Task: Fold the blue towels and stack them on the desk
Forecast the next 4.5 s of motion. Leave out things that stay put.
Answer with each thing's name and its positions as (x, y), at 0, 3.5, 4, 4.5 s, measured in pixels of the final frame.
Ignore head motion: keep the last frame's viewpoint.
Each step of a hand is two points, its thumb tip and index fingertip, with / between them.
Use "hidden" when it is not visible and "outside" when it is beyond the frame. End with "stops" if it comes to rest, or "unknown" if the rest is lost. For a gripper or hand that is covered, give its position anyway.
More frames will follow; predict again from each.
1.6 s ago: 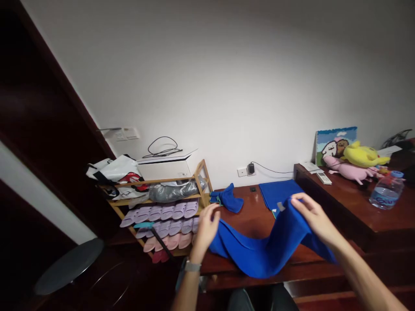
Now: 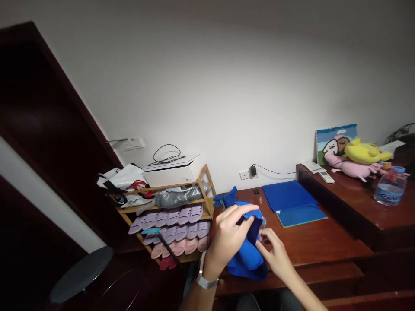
large blue towel: (249, 246) (269, 239) (270, 230) (266, 228)
left hand: (250, 214)/(259, 209) (209, 277)/(212, 272) (214, 245)/(217, 243) (217, 232)/(218, 229)

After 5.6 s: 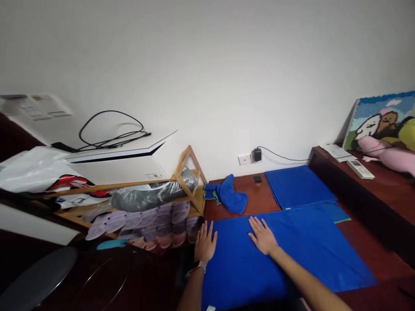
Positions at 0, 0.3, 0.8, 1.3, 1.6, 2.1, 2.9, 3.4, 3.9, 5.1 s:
left hand: (215, 232)/(212, 221) (215, 232)/(212, 221) (215, 232)/(212, 222) (214, 233)/(212, 222) (214, 232)/(212, 221) (214, 232)/(212, 221) (215, 232)/(212, 221) (215, 232)/(212, 221) (233, 244)/(233, 229) (219, 267)/(220, 250)
right hand: (252, 232)/(246, 220) (307, 219)/(304, 209) (318, 217)/(316, 208) (234, 234)/(234, 221) (288, 221)/(287, 210) (318, 216)/(317, 206) (268, 230)/(266, 218) (324, 219)/(323, 209) (258, 247)/(256, 230) (273, 257)/(268, 239)

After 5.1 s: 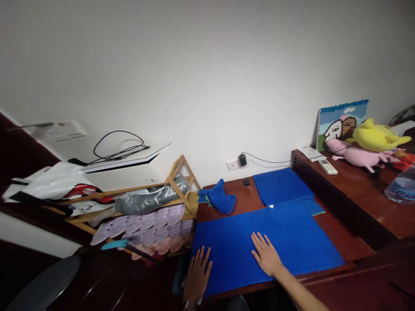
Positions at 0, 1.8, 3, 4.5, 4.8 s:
large blue towel: (261, 244) (257, 244) (221, 263) (236, 303) (238, 281)
left hand: (209, 262)/(210, 247) (326, 255)/(321, 248) (185, 306)/(191, 300) (167, 275)/(170, 275) (161, 308)/outside
right hand: (254, 249)/(251, 234) (292, 197)/(291, 195) (199, 232)/(196, 232) (275, 237)/(275, 229) (300, 270)/(298, 258)

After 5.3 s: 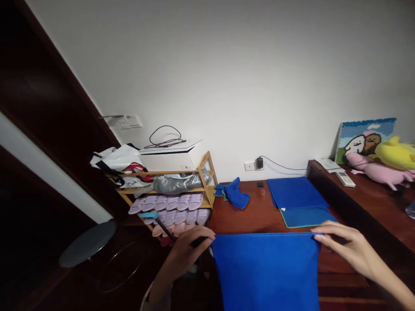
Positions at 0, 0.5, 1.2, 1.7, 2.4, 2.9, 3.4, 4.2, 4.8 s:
large blue towel: (267, 275) (258, 220) (256, 236) (251, 236) stops
left hand: (212, 236)/(214, 239) (211, 226)/(213, 224) (224, 247)/(226, 249) (219, 264)/(222, 266) (248, 230)/(251, 223) (236, 222)/(234, 213) (233, 222)/(232, 213) (236, 218)/(234, 209) (235, 215)/(234, 206)
right hand: (314, 236)/(310, 236) (304, 212)/(302, 209) (245, 193)/(244, 193) (269, 245)/(269, 233) (266, 219)/(268, 211) (266, 220)/(269, 211) (268, 220)/(270, 212) (269, 220)/(270, 212) (268, 217)/(270, 208)

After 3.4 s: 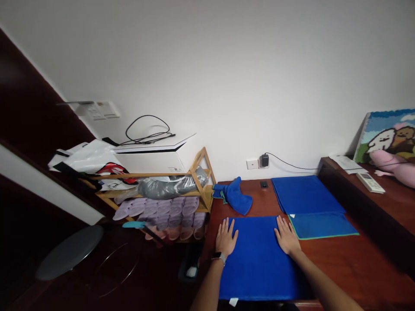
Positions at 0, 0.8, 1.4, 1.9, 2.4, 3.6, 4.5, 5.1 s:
left hand: (235, 230)/(232, 219) (238, 225)/(236, 215) (237, 222)/(235, 211) (274, 238)/(272, 224) (232, 244)/(229, 230) (228, 261)/(225, 245) (280, 269)/(276, 250) (227, 268)/(227, 252)
right hand: (275, 229)/(277, 218) (276, 228)/(277, 218) (275, 225)/(276, 213) (276, 237)/(277, 225) (276, 237)/(278, 225) (281, 253)/(281, 238) (284, 266)/(284, 248) (284, 265)/(285, 248)

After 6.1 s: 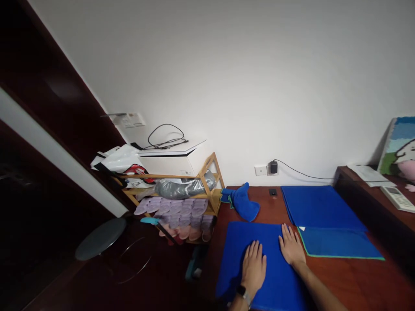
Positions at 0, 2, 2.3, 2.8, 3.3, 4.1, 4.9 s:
large blue towel: (263, 263) (267, 285) outside (349, 279) (329, 189) (353, 242) (322, 195)
left hand: (266, 256)/(265, 242) outside/(227, 309) outside/(234, 305) (279, 221)/(278, 222) (293, 194)/(297, 194) (289, 195)/(291, 196) (296, 205)/(300, 207)

